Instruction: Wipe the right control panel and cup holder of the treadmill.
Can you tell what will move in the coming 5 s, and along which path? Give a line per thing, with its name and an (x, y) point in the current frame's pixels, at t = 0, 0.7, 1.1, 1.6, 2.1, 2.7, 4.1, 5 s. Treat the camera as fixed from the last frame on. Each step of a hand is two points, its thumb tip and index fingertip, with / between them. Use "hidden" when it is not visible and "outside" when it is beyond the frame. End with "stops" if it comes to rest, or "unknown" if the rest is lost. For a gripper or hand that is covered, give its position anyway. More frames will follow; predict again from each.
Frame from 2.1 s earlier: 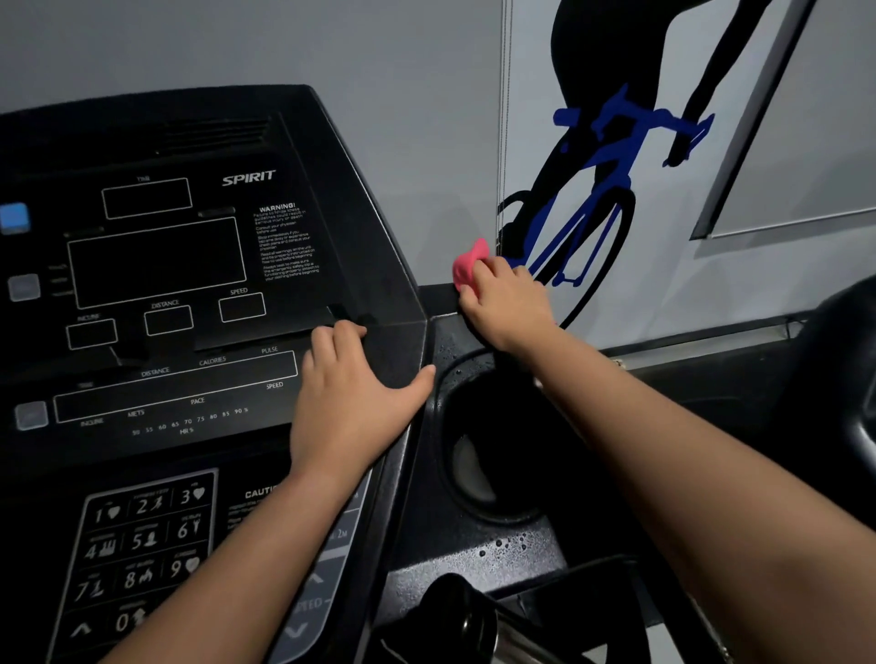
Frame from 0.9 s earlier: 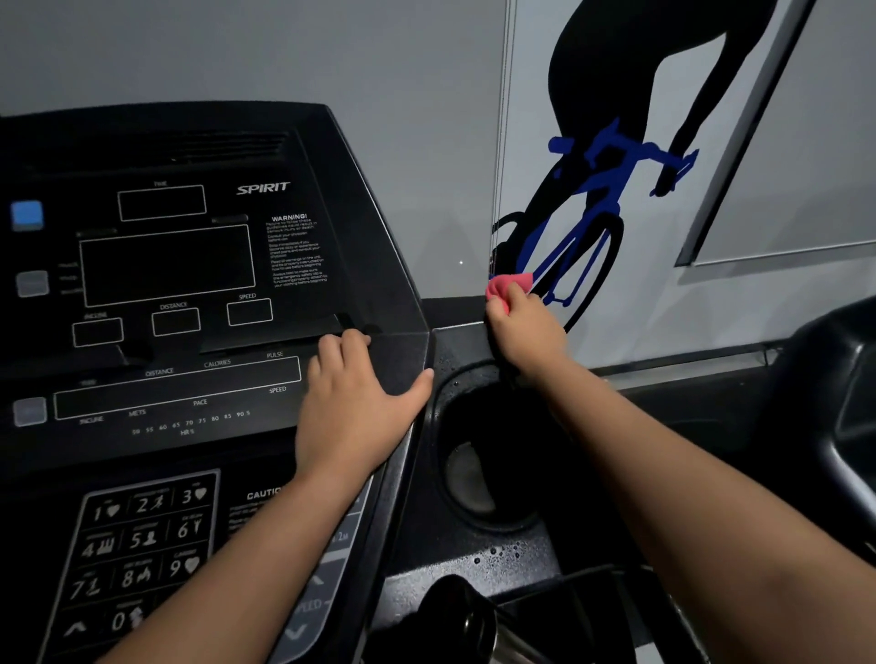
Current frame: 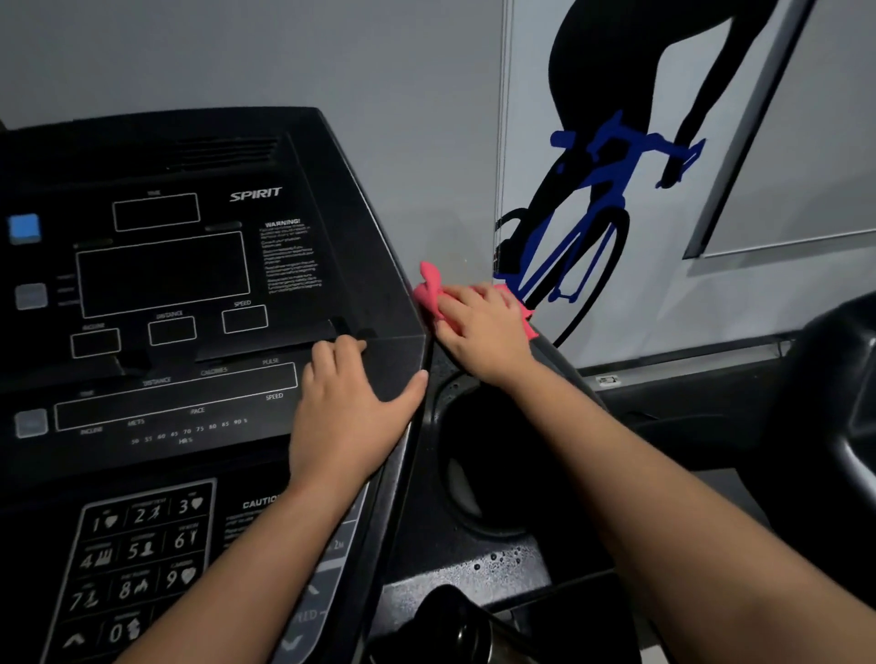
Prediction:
pink cleaning cloth: (433, 292) (439, 287) (508, 322) (456, 354) (453, 365) (462, 315) (501, 363) (444, 301)
right hand: (438, 318)/(435, 301) (440, 321)/(441, 309) (529, 351)/(496, 335) (477, 373)/(465, 378) (477, 381)/(465, 383) (471, 337)/(468, 330) (515, 384)/(505, 383) (442, 336)/(447, 319)

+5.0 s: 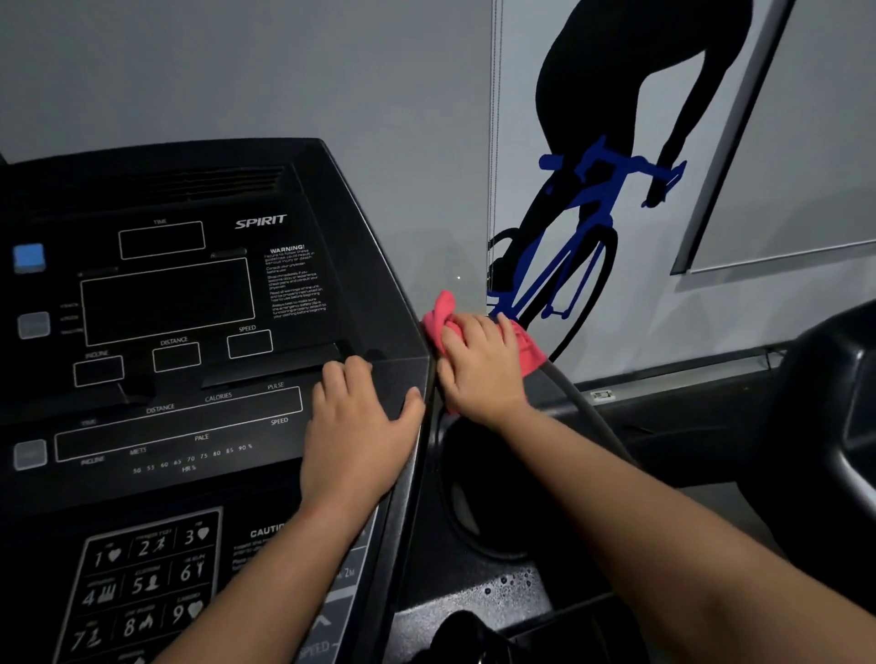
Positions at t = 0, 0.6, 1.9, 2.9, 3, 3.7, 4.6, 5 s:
pink cleaning cloth: (445, 322) (543, 338) (441, 321) (502, 395) (527, 384) (475, 363) (467, 328) (537, 350)
right hand: (444, 357)/(448, 339) (540, 334)/(533, 342) (443, 358)/(447, 335) (534, 404)/(509, 402) (554, 402)/(528, 399) (485, 397)/(469, 372) (449, 376)/(442, 350) (532, 330)/(519, 339)

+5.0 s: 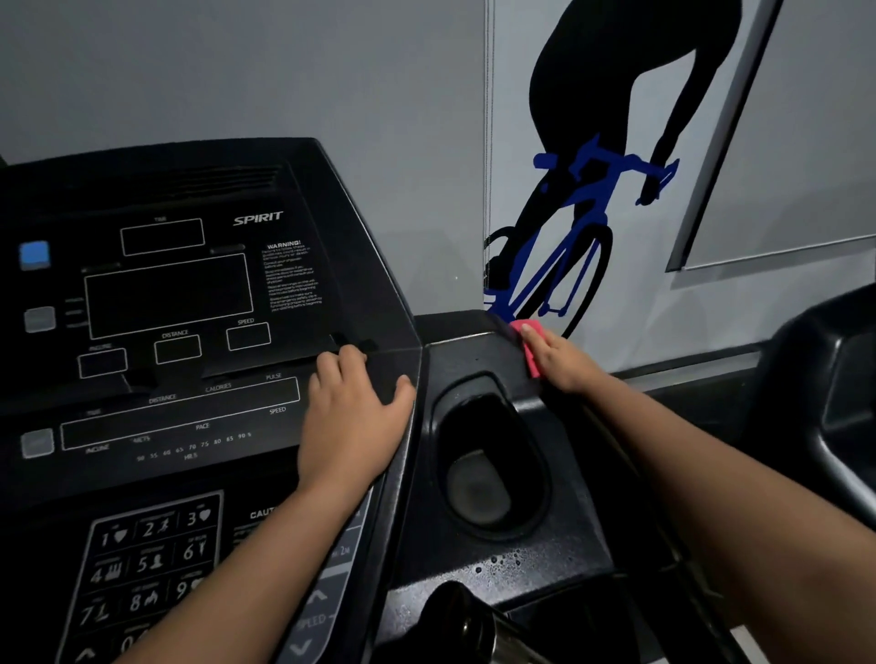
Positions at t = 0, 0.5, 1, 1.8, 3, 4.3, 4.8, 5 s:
pink cleaning cloth: (528, 342) (469, 326) (460, 304) (473, 307) (505, 339) (470, 353) (436, 436) (438, 429)
right hand: (523, 322)/(511, 331) (446, 368)/(439, 345) (446, 311)/(449, 302) (460, 323)/(465, 303) (488, 368)/(501, 333) (477, 400)/(472, 369) (425, 470)/(448, 470) (428, 459)/(425, 454)

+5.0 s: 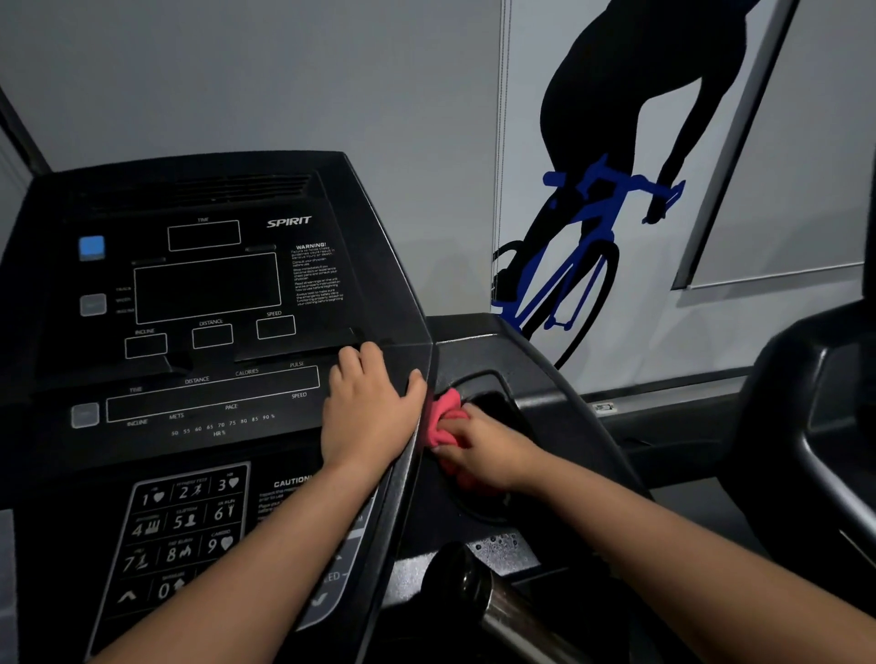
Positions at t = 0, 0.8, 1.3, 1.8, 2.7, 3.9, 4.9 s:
pink cleaning cloth: (445, 420) (445, 404) (537, 376) (499, 359) (495, 348) (512, 347) (470, 350)
right hand: (435, 447)/(432, 444) (433, 425)/(443, 418) (527, 384)/(536, 375) (486, 374)/(503, 353) (469, 371)/(499, 333) (483, 371)/(515, 339) (443, 386)/(457, 347)

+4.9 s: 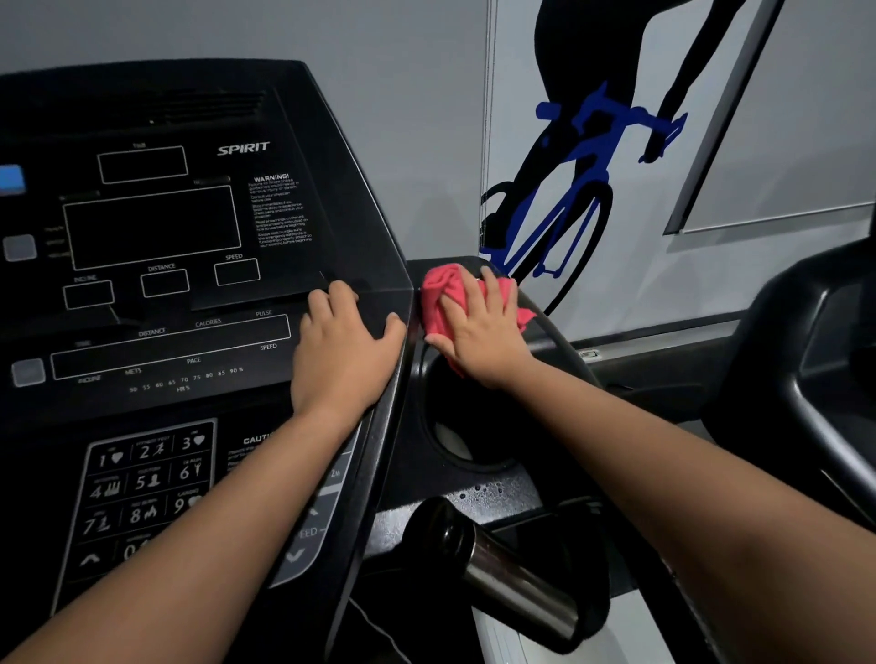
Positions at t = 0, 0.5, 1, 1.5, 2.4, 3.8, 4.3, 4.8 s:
pink cleaning cloth: (454, 297) (524, 310) (526, 301) (415, 248) (473, 274) (434, 340) (425, 380) (427, 383)
right hand: (426, 335)/(441, 294) (500, 322)/(530, 304) (508, 311)/(525, 303) (419, 252)/(412, 250) (459, 309)/(469, 288) (413, 372)/(430, 343) (405, 424)/(405, 389) (424, 420)/(421, 409)

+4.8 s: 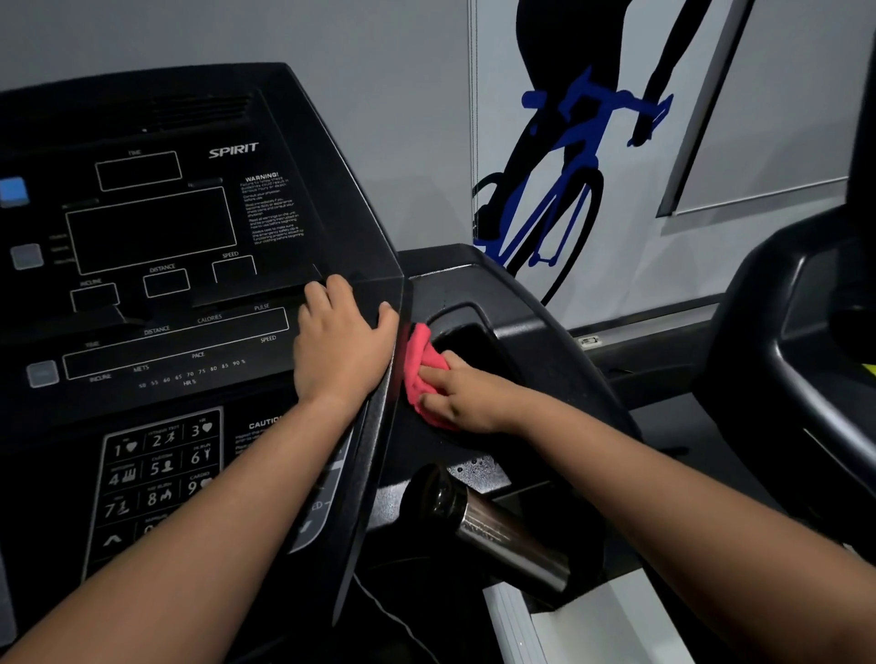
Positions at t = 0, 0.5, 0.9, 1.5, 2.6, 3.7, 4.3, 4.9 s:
pink cleaning cloth: (423, 367) (422, 353) (414, 397) (479, 303) (539, 312) (544, 319) (518, 310) (540, 355)
right hand: (421, 402)/(418, 393) (417, 367)/(414, 355) (422, 421)/(416, 408) (473, 337)/(483, 298) (518, 329)/(545, 306) (525, 326)/(556, 311) (484, 329)/(522, 302) (515, 371)/(562, 336)

